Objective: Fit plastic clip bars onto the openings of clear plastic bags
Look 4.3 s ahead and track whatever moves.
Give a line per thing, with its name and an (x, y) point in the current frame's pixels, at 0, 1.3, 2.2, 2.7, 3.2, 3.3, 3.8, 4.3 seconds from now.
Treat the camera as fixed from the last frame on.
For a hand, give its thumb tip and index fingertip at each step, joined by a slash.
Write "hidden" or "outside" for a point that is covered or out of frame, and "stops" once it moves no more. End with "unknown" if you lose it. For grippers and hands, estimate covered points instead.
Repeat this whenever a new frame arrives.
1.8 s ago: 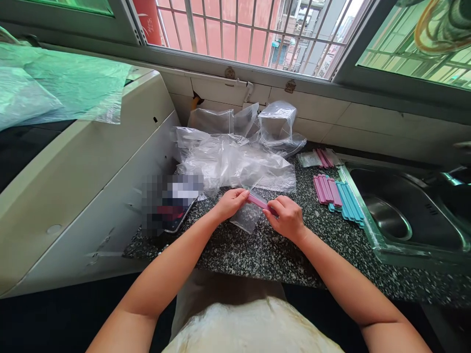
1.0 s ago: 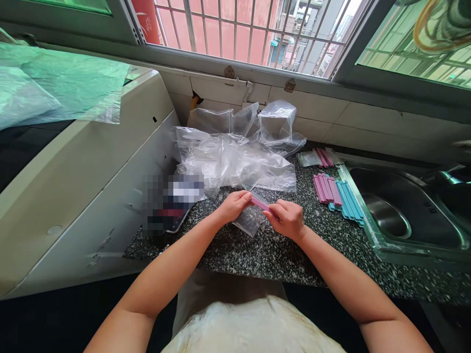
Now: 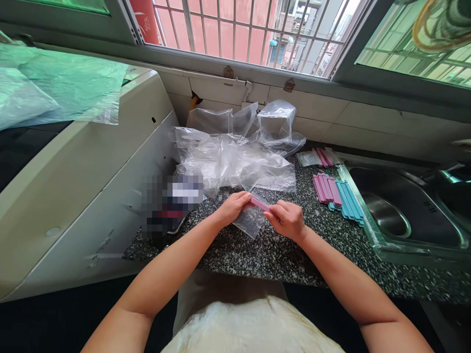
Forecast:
pink plastic clip bar: (259, 204) (261, 203) (265, 201) (270, 203) (282, 202) (282, 201) (283, 198) (283, 196)
small clear plastic bag: (251, 218) (252, 216) (251, 213) (249, 210) (247, 207) (247, 207) (245, 205) (245, 202)
left hand: (255, 193)/(251, 204) (255, 193)/(250, 205) (254, 190)/(247, 202) (251, 186)/(248, 199) (246, 183)/(246, 195) (246, 182)/(246, 194) (243, 179)/(243, 191) (243, 179)/(242, 189)
right hand: (266, 211)/(269, 213) (268, 210)/(271, 210) (275, 208)/(276, 207) (283, 204)/(285, 205) (289, 204)/(291, 204) (290, 203)/(291, 204) (295, 200)/(293, 200) (295, 198)/(292, 197)

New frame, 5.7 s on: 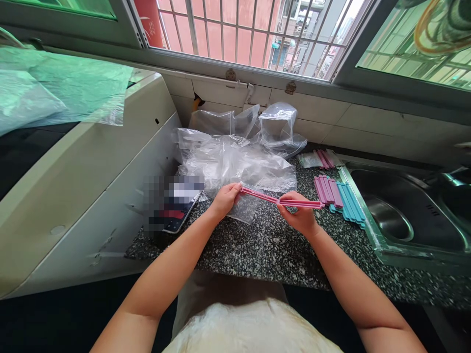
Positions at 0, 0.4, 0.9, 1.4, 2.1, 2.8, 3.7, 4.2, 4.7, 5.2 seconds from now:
pink plastic clip bar: (280, 201) (278, 202) (291, 194) (281, 199) (280, 202) (274, 205) (271, 205) (271, 204) (267, 202) (258, 197)
left hand: (243, 183)/(243, 195) (245, 181)/(244, 194) (253, 195)/(247, 197) (257, 198)/(251, 200) (254, 197)/(250, 198) stops
right hand: (279, 203)/(279, 204) (277, 203)/(278, 205) (288, 196)/(287, 194) (280, 201)/(280, 202) (280, 205)/(279, 205) (273, 206)/(274, 206) stops

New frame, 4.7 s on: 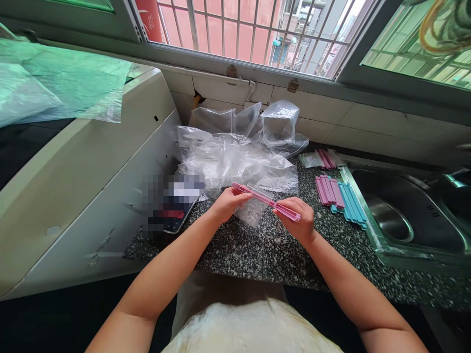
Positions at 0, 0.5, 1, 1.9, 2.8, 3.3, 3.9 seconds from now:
pink plastic clip bar: (269, 202) (260, 197) (258, 196) (261, 200) stops
left hand: (255, 195)/(249, 195) (256, 195)/(251, 196) (259, 195)/(253, 197) (261, 201)/(256, 200) stops

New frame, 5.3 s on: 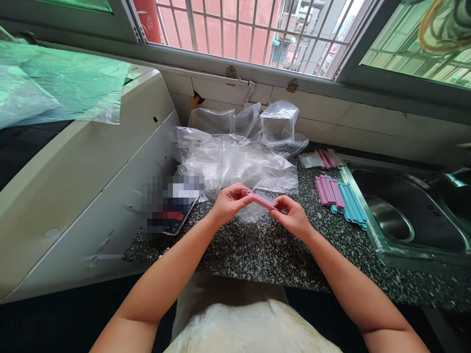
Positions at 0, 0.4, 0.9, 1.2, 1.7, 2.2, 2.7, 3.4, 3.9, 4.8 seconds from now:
pink plastic clip bar: (262, 201) (262, 202) (261, 204) (262, 204) (265, 200) (277, 192) (277, 191) (262, 206) (261, 196) (256, 187)
small clear plastic bag: (254, 209) (254, 213) (254, 216) (254, 216) (260, 210) (271, 203) (272, 203) (260, 218) (258, 206) (256, 200)
left hand: (257, 197)/(252, 198) (258, 199)/(254, 201) (260, 201)/(255, 203) (260, 201)/(254, 203) (262, 206)/(257, 204) (262, 206)/(254, 213) (262, 208)/(255, 214) (262, 206)/(257, 207) (254, 192)/(249, 196) (246, 185)/(242, 189)
right hand: (269, 210)/(273, 207) (268, 212)/(269, 207) (266, 209)/(267, 209) (266, 209)/(268, 210) (272, 205)/(272, 207) (285, 199)/(286, 201) (286, 198)/(287, 200) (269, 210)/(271, 212) (265, 210)/(267, 209) (266, 210)/(268, 214)

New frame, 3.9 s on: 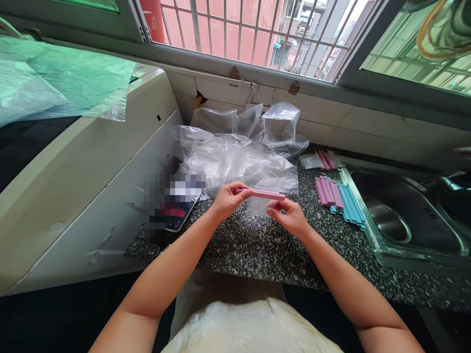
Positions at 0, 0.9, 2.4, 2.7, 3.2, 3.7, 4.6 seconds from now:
pink plastic clip bar: (262, 194) (258, 186) (274, 184) (286, 179) (328, 158) (333, 154) (329, 160)
small clear plastic bag: (259, 204) (257, 198) (270, 197) (280, 192) (318, 167) (327, 156) (320, 158)
left hand: (256, 191)/(251, 195) (248, 183)/(243, 188) (262, 202)/(257, 203) (268, 197)/(265, 202) (316, 170)/(309, 174) (322, 158)/(322, 161) (317, 162)/(313, 164)
right hand: (266, 208)/(268, 208) (267, 208)/(269, 213) (288, 196)/(287, 194) (300, 191)/(300, 192) (337, 172)/(335, 177) (337, 160)/(338, 164) (331, 164)/(332, 168)

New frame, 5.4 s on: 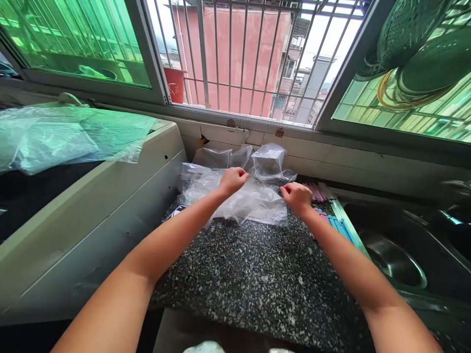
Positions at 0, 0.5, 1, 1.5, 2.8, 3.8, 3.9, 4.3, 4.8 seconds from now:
frosted translucent plastic bag: hidden (230, 195) (230, 195) (230, 195) (230, 173) (226, 221) (228, 225) (239, 230) (234, 250)
left hand: (247, 174)/(247, 179) (207, 172)/(208, 175) (219, 173)/(220, 175) (236, 214)/(233, 213) (221, 164)/(220, 169) (202, 204)/(199, 201) (202, 207)/(202, 203) (214, 195)/(214, 192) (240, 216)/(235, 217)
right hand: (282, 187)/(283, 190) (243, 177)/(244, 177) (243, 178)/(241, 176) (260, 194)/(260, 194) (269, 183)/(268, 184) (262, 192)/(267, 195) (265, 196)/(270, 200) (272, 203)/(277, 208) (251, 219)/(253, 207)

